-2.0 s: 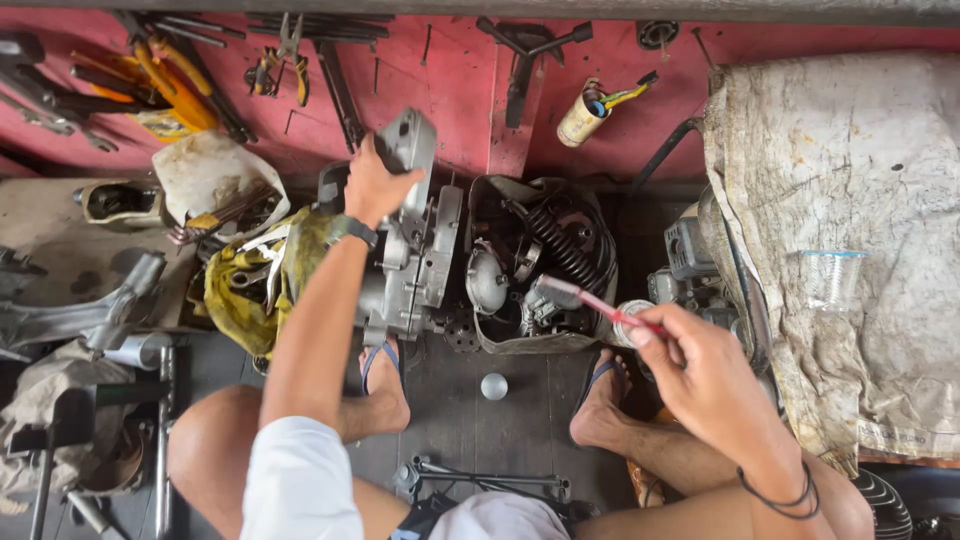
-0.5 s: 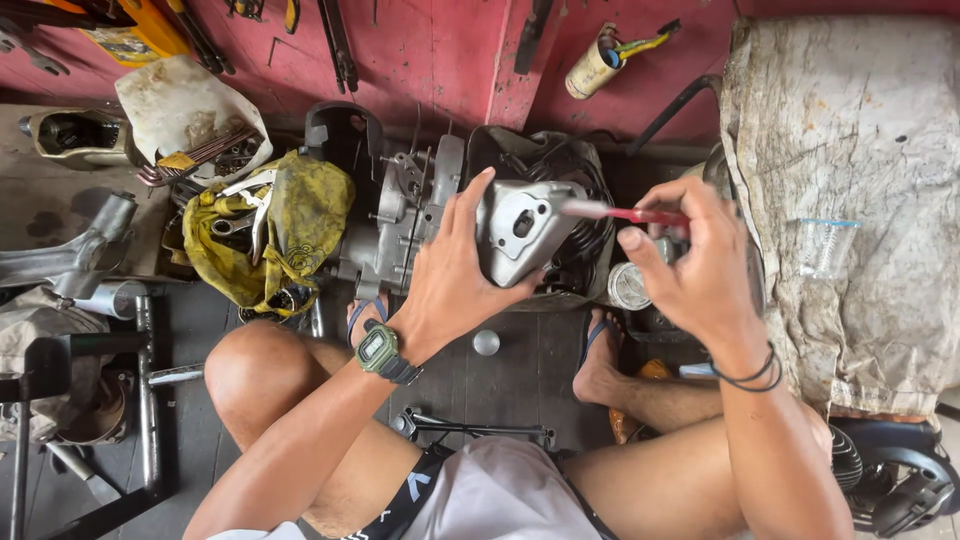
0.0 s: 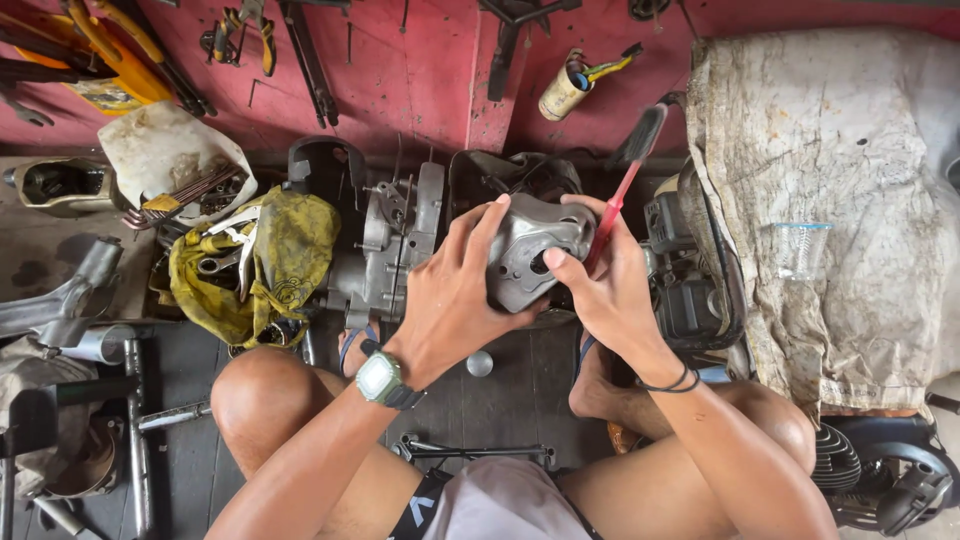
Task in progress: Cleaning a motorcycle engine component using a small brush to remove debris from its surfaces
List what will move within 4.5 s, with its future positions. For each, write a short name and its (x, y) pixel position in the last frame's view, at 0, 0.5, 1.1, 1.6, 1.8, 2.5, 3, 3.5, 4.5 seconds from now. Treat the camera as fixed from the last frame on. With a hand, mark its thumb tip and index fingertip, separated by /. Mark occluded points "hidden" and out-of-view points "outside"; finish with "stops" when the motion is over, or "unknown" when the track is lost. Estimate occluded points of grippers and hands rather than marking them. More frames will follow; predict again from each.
gray cast metal engine housing: (533, 252) (509, 304) (491, 294) (493, 299) (491, 300) (500, 313) (503, 315) (505, 317) (511, 316)
small red toothbrush: (621, 189) (613, 163) (586, 246) (578, 271) (582, 252) (587, 284) (616, 271) (589, 296) (602, 280)
left hand: (542, 306)/(505, 194) (477, 255)/(531, 276) (433, 240)/(522, 254) (438, 244)/(527, 264) (437, 241)/(539, 259) (455, 250)/(543, 271) (458, 253)/(540, 293) (463, 255)/(547, 292) (467, 258)/(547, 289)
right hand: (546, 250)/(563, 199) (565, 277)/(537, 212) (618, 240)/(619, 247) (606, 259)/(612, 267) (608, 244)/(616, 249) (583, 297)/(616, 267) (616, 278)/(653, 257) (586, 314)/(621, 278) (611, 292)/(641, 261)

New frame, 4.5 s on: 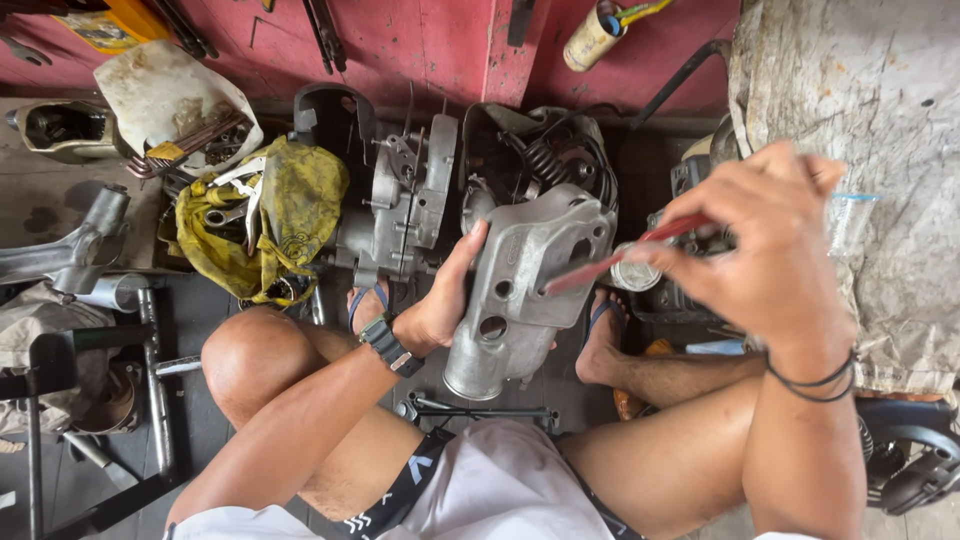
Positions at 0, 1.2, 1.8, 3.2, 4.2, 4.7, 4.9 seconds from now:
small red toothbrush: (626, 252) (607, 278) (613, 280) (631, 258) (640, 250) (615, 267) (629, 254)
left hand: (479, 222)/(563, 258) (474, 229)/(558, 268) (480, 229)/(561, 267) (475, 222)/(562, 278) (463, 214)/(555, 262) (464, 214)/(561, 254) (469, 215)/(561, 254)
right hand: (636, 266)/(671, 232) (601, 287)/(641, 260) (604, 287)/(647, 266) (634, 256)/(678, 249) (635, 260)/(679, 243) (610, 275)/(654, 256) (627, 260)/(670, 244)

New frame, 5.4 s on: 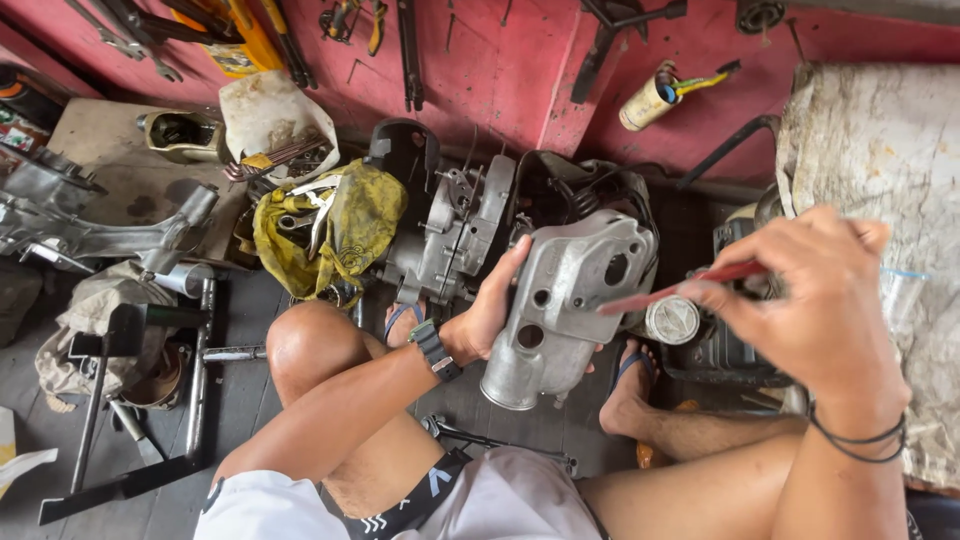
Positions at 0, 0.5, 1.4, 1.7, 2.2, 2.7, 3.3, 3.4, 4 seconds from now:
gray cast metal engine housing: (566, 305) (563, 306) (565, 307) (565, 305) (569, 309) (574, 308) (584, 270) (585, 274) (591, 277)
small red toothbrush: (679, 288) (663, 300) (681, 287) (690, 284) (675, 288) (681, 293) (687, 269) (701, 261) (673, 292)
left hand: (524, 236)/(607, 294) (526, 237)/(611, 292) (527, 238)/(613, 283) (526, 240)/(610, 298) (531, 244)/(609, 284) (541, 253)/(586, 286) (598, 333)/(589, 211) (598, 331)/(591, 215) (580, 311)/(592, 223)
right hand: (683, 285)/(724, 285) (656, 312)/(698, 295) (686, 299)/(723, 285) (691, 284)/(737, 279) (673, 295)/(714, 285) (681, 305)/(716, 285) (663, 296)/(713, 253) (676, 286)/(727, 244) (664, 305)/(707, 266)

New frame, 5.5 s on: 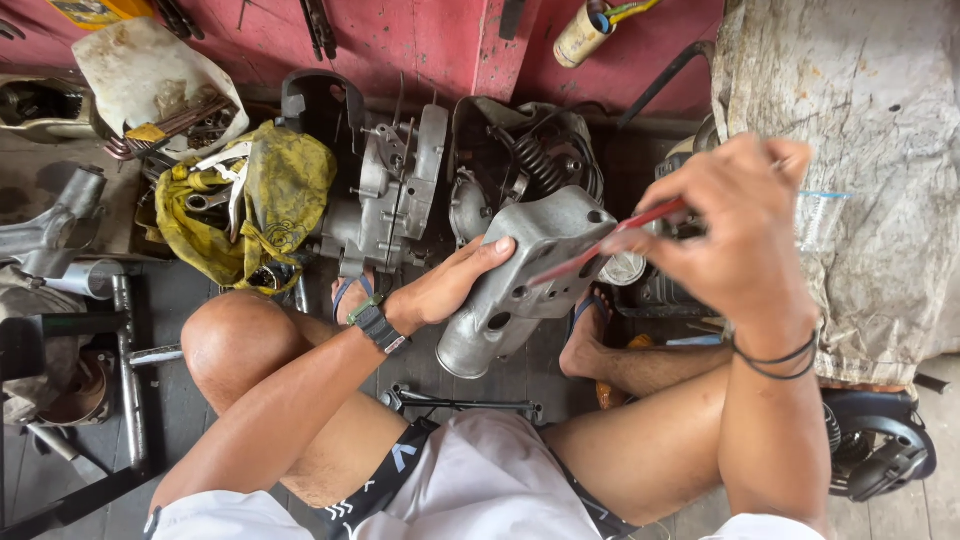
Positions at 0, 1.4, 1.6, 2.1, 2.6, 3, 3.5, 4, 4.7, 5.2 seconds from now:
small red toothbrush: (607, 243) (590, 263) (616, 249) (603, 258) (603, 254) (585, 268) (619, 243) (583, 264) (601, 253) (591, 259)
left hand: (508, 243)/(527, 258) (518, 258)/(540, 271) (519, 254)/(542, 273) (518, 256)/(540, 269) (518, 253)/(537, 272) (518, 255)/(540, 273) (516, 254)/(541, 266) (520, 253)/(534, 281) (515, 248)/(540, 269) (512, 244)/(533, 273)
right hand: (606, 248)/(651, 209) (582, 272)/(626, 233) (619, 259)/(657, 209) (607, 275)/(640, 219) (600, 272)/(641, 220) (579, 279)/(626, 233) (619, 245)/(666, 211) (576, 276)/(620, 232) (603, 258)/(640, 218) (586, 273)/(630, 225)

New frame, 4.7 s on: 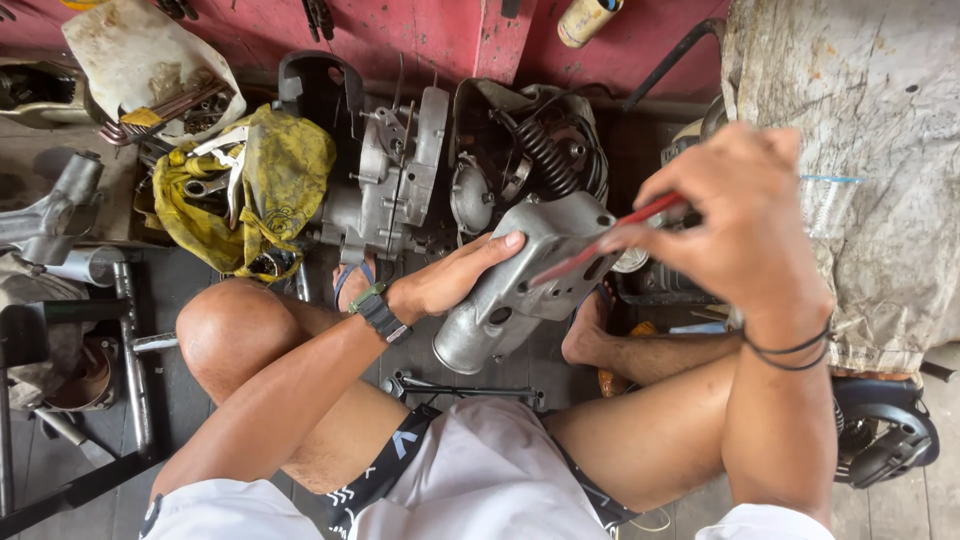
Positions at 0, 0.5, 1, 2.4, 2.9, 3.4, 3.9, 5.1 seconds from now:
gray cast metal engine housing: (523, 279) (521, 274) (521, 268) (471, 196) (467, 184) (478, 195) (484, 202) (473, 190)
small red toothbrush: (605, 241) (595, 248) (639, 215) (495, 204) (498, 216) (499, 221) (495, 224) (485, 241)
left hand: (517, 236)/(542, 258) (514, 232)/(535, 261) (509, 230)/(533, 243) (449, 185)/(474, 168) (436, 162)/(459, 155) (448, 171)/(491, 174) (452, 166)/(500, 211) (403, 160)/(485, 146)
right hand: (607, 246)/(646, 205) (589, 261)/(635, 212) (637, 220)/(691, 186) (508, 260)/(486, 193) (516, 273)/(498, 203) (516, 282)/(500, 214) (516, 282)/(491, 220) (518, 297)/(487, 245)

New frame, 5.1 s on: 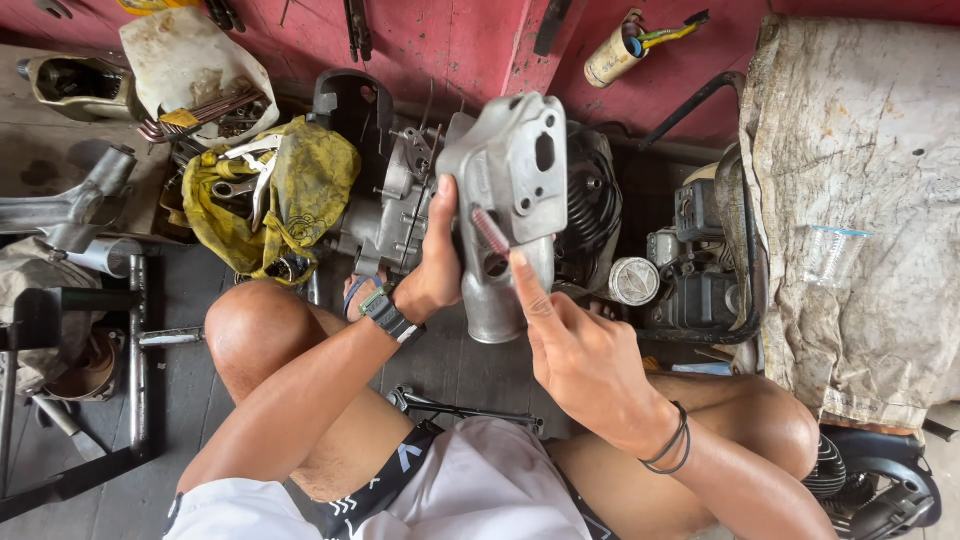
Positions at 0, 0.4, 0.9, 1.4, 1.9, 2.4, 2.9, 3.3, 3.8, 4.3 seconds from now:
gray cast metal engine housing: (504, 210) (499, 207) (518, 240) (512, 226) (512, 228) (531, 229) (534, 222) (568, 253) (571, 265) (564, 259)
small red toothbrush: (513, 260) (519, 257) (543, 236) (524, 261) (532, 252) (539, 241) (620, 223) (645, 254) (643, 260) (618, 272)
left hand: (442, 177)/(518, 170) (433, 175)/(525, 178) (473, 202)/(535, 219) (455, 186)/(528, 196) (454, 190)/(531, 203) (490, 202)/(519, 253) (531, 247)/(524, 164) (564, 310)/(559, 188) (566, 327)/(565, 201) (565, 321)/(558, 203)
right hand: (539, 316)/(517, 263) (541, 317)/(528, 259) (568, 297)/(551, 240) (546, 321)/(531, 263) (551, 311)/(540, 253) (566, 301)/(548, 243) (645, 241)/(627, 223) (675, 212)/(677, 249) (678, 210)/(702, 232) (649, 218)/(676, 255)

